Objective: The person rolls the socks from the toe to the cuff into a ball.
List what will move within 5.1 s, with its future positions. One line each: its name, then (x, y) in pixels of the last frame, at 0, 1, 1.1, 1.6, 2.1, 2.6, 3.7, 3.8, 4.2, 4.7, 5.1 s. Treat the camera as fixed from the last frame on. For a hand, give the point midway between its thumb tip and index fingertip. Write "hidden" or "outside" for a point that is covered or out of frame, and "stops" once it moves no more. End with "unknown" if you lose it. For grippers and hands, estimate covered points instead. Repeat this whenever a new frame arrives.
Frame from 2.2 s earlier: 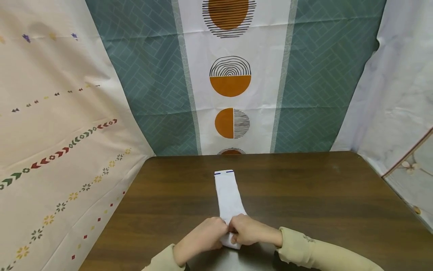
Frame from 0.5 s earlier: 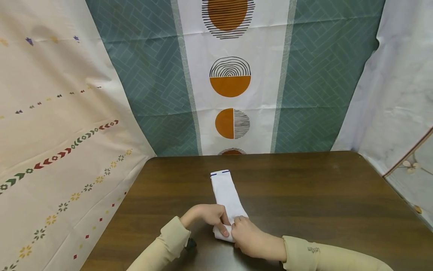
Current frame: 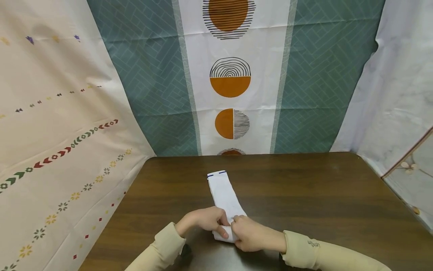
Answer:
pair of white socks with blue stripes: (227, 204) (227, 202) (227, 202) (227, 201) (225, 198) (225, 199) (228, 199) (231, 200) (235, 200) stops
left hand: (226, 237) (229, 227) (229, 226) (230, 224) (230, 217) (230, 224) stops
right hand: (235, 239) (233, 232) (231, 232) (230, 227) (236, 226) (236, 220) (236, 220) (236, 222) (234, 224) stops

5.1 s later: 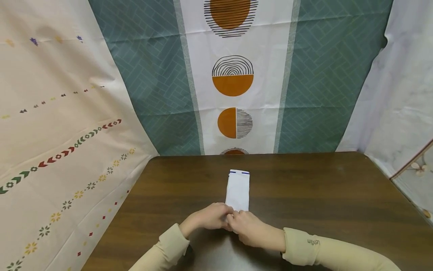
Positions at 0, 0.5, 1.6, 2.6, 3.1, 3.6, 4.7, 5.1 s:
left hand: (231, 226) (232, 222) (239, 217) (237, 212) (237, 211) (238, 211) (227, 196) (227, 195)
right hand: (235, 228) (238, 224) (246, 216) (249, 209) (248, 209) (241, 214) stops

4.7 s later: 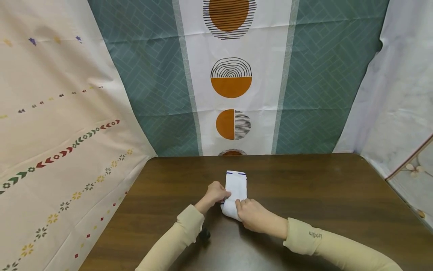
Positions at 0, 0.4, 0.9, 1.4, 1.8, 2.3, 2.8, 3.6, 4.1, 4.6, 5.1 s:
pair of white socks with blue stripes: (235, 197) (234, 196) (234, 195) (234, 193) (234, 192) (235, 191) (233, 189) (232, 187) (234, 184) stops
left hand: (225, 197) (225, 196) (225, 195) (227, 194) (225, 193) (231, 203) (229, 198) (228, 188) (229, 187) (228, 184) (227, 179)
right hand: (240, 212) (240, 212) (240, 206) (236, 195) (236, 192) (238, 191) (237, 194) (234, 190) (236, 184) (237, 185) (237, 182)

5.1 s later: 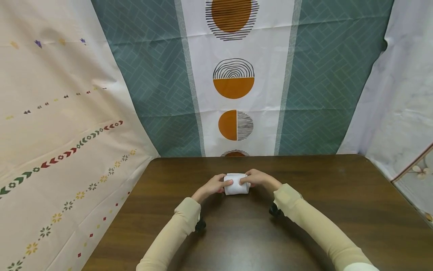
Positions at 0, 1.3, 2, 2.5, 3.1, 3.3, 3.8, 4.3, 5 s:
pair of white socks with blue stripes: (236, 184) (235, 182) (237, 178) (237, 179) (240, 180) (240, 182) (242, 182) (240, 177) (233, 174)
left hand: (230, 180) (233, 177) (230, 173) (230, 175) (239, 182) (238, 183) (238, 179) (242, 170) (230, 165)
right hand: (239, 183) (238, 182) (239, 178) (239, 178) (243, 183) (243, 185) (242, 187) (238, 184) (237, 170)

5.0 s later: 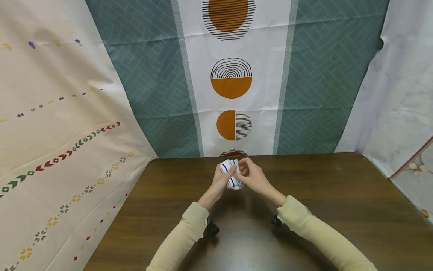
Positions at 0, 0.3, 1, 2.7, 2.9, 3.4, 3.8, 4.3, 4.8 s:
pair of white socks with blue stripes: (232, 174) (235, 177) (239, 186) (235, 167) (228, 162) (223, 156) (224, 154) (226, 156) (228, 156)
left hand: (229, 165) (234, 169) (239, 184) (227, 159) unknown
right hand: (236, 170) (239, 168) (241, 164) (244, 153) (239, 149) (227, 163) (229, 160) (231, 160) (233, 154)

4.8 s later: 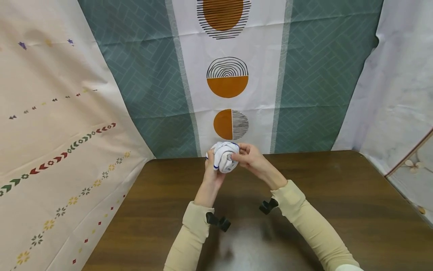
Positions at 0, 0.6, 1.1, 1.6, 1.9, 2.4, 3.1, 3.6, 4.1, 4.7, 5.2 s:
pair of white socks with blue stripes: (225, 157) (223, 158) (220, 155) (222, 150) (222, 150) (220, 150) (222, 157) (224, 156) (229, 161) (229, 161) (232, 161)
left hand: (217, 147) (217, 149) (212, 147) (213, 145) (216, 143) (216, 147) (218, 152) (221, 150) (228, 157) (227, 153) (231, 159)
right hand: (229, 154) (230, 160) (227, 162) (234, 159) (233, 157) (232, 153) (235, 163) (236, 158) (238, 167) (241, 181) (245, 172)

